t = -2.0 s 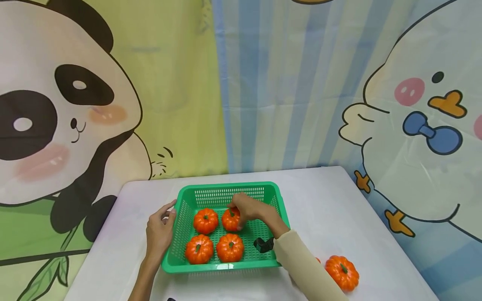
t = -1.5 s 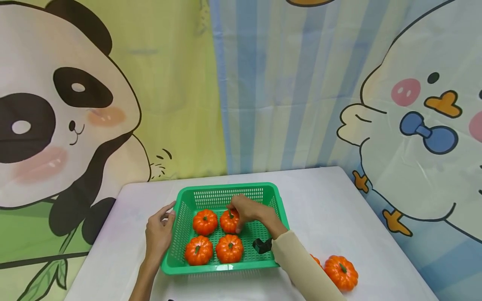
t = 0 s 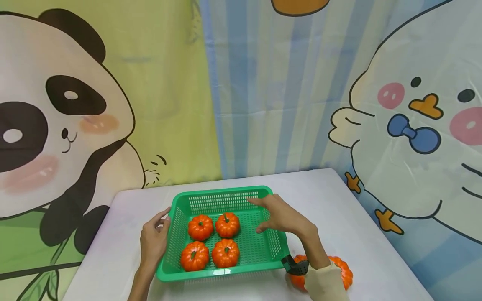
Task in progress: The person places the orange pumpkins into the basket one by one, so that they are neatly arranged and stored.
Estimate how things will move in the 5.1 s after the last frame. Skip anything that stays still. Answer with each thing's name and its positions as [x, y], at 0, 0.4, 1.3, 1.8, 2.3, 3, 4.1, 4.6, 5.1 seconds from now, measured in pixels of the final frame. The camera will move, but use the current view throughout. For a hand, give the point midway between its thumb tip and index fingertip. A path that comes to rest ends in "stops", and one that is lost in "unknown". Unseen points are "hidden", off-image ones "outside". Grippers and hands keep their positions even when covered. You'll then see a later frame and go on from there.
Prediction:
small orange pumpkin: [300, 273] [300, 273] [300, 273] [300, 273] [300, 273] [303, 270] [305, 259] [307, 255] [307, 251]
right hand: [250, 217] [272, 220] [300, 243] [302, 262] [301, 269] [301, 271] [304, 261] [305, 257] [306, 254]

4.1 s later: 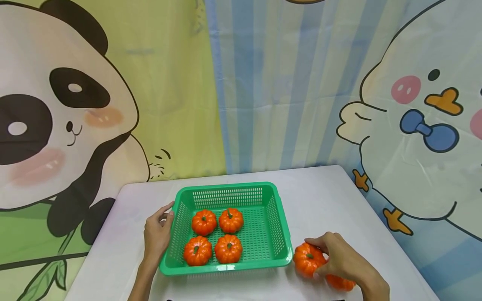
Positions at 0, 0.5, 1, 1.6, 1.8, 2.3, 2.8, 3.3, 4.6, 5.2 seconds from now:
small orange pumpkin: [309, 259] [310, 255] [311, 251] [310, 246] [307, 241] [297, 239] [283, 234] [272, 235] [263, 244] [261, 246]
right hand: [307, 261] [309, 257] [309, 254] [307, 248] [305, 245] [293, 241] [281, 237] [272, 237] [260, 245] [259, 252]

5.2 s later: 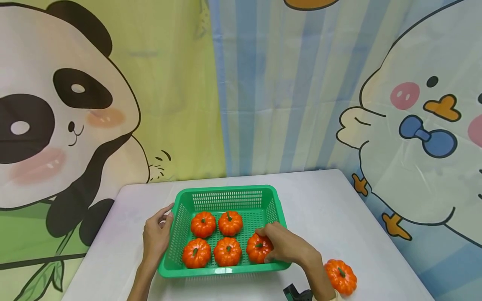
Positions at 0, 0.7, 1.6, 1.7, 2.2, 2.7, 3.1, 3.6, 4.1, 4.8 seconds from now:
right hand: [258, 255] [256, 256] [258, 256] [258, 255] [260, 243] [278, 240] [312, 244] [332, 261] [338, 279] [338, 279]

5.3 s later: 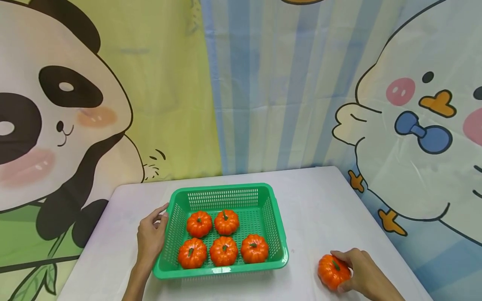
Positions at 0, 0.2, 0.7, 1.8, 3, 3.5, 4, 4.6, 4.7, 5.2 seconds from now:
small orange pumpkin: [334, 272] [331, 269] [325, 263] [309, 243] [285, 225] [271, 222] [265, 219] [263, 219] [262, 217] [258, 216]
right hand: [333, 275] [330, 273] [324, 266] [306, 247] [284, 229] [269, 229] [264, 222] [262, 222] [261, 221] [255, 222]

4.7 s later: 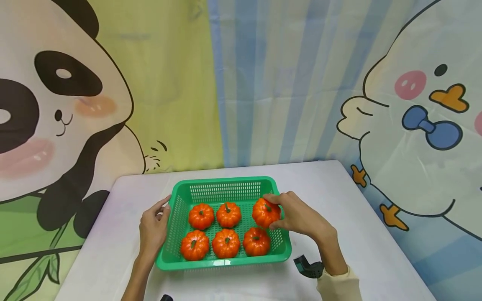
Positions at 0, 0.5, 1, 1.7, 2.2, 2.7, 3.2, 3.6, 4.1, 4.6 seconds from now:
small orange pumpkin: [266, 212] [262, 211] [259, 210] [257, 211] stops
right hand: [264, 216] [258, 216] [255, 215] [254, 218] [254, 218] [255, 220] [256, 220] [256, 221] [256, 220] [255, 216]

